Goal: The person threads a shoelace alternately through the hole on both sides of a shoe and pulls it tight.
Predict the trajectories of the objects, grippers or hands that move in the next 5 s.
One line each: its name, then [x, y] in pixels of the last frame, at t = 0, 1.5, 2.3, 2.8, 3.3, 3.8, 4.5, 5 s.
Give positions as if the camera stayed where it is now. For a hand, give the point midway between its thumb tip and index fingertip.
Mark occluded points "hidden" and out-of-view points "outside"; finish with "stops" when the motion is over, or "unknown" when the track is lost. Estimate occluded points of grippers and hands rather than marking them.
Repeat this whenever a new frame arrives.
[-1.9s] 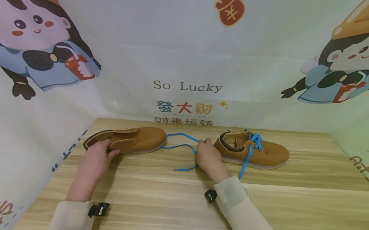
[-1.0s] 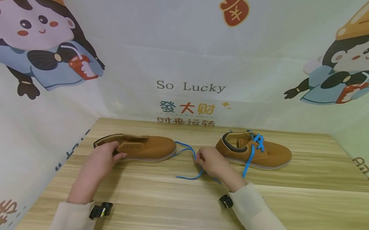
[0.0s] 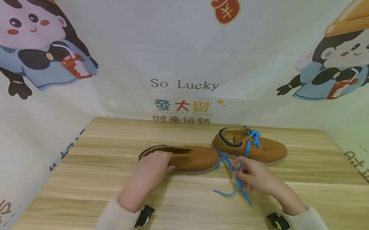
blue shoelace: [234, 172] [228, 166] [213, 186] [213, 186] [211, 186] [210, 186] [204, 185] [196, 177]
left hand: [169, 163] [178, 158] [178, 159] [177, 160] [174, 154] [182, 157] [186, 148] [184, 137]
right hand: [224, 166] [201, 184] [183, 160] [183, 159] [183, 158] [185, 158] [186, 157] [188, 153]

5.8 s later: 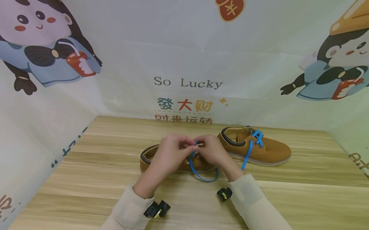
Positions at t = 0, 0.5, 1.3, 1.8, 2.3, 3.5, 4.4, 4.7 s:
blue shoelace: [197, 176] [197, 175] [198, 174] [198, 173] [198, 173] [196, 172] [195, 170] [196, 163]
left hand: [192, 145] [190, 146] [185, 147] [184, 147] [185, 146] [180, 135] [181, 142] [181, 142]
right hand: [187, 144] [186, 142] [186, 140] [186, 139] [185, 139] [188, 130] [187, 132] [193, 126]

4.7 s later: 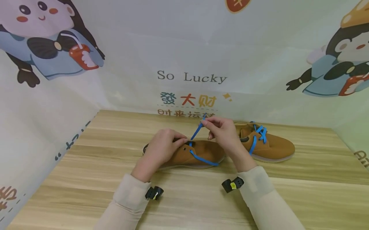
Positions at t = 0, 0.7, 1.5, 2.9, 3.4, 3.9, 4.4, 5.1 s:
brown leather shoe: [184, 155] [185, 157] [176, 159] stops
blue shoelace: [199, 158] [197, 163] [191, 165] [193, 167] [195, 168] [208, 175] [203, 179] [191, 174]
left hand: [184, 138] [181, 136] [172, 136] [172, 133] [176, 134] [197, 165] [195, 174] [167, 153]
right hand: [196, 122] [200, 117] [199, 125] [204, 143] [205, 144] [205, 144] [206, 144] [207, 130]

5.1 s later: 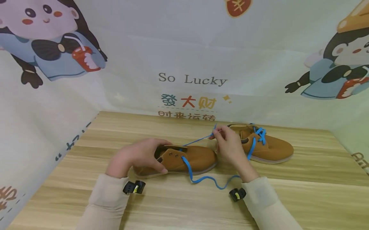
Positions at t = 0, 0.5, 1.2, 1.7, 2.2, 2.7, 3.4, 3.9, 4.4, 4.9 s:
brown leather shoe: [175, 160] [192, 161] [192, 160] stops
blue shoelace: [191, 174] [200, 166] [203, 168] [205, 169] stops
left hand: [167, 154] [184, 156] [183, 153] [188, 140] [183, 144] [185, 146] [181, 148] [180, 147] [181, 148] [188, 149]
right hand: [207, 131] [216, 112] [230, 108] [221, 131] [205, 145] [196, 146] [190, 149] stops

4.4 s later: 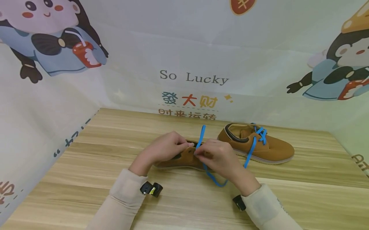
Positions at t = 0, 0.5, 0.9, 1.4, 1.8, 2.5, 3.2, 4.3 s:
left hand: [181, 146] [188, 148] [187, 145] [185, 133] [193, 142] [188, 133] [173, 115] [173, 119]
right hand: [191, 153] [192, 150] [195, 147] [200, 147] [199, 148] [199, 149] [201, 150] [225, 162]

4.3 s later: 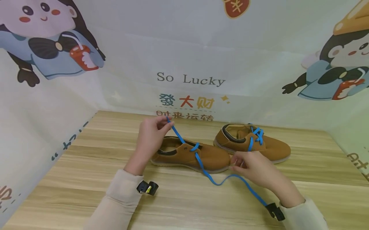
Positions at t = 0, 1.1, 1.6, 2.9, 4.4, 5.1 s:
blue shoelace: [204, 169] [202, 174] [204, 174] [204, 169] [198, 158] [196, 157]
left hand: [170, 121] [171, 132] [171, 134] [180, 132] [186, 139] [185, 138]
right hand: [222, 163] [240, 184] [230, 183] [196, 139] [196, 125] [193, 128]

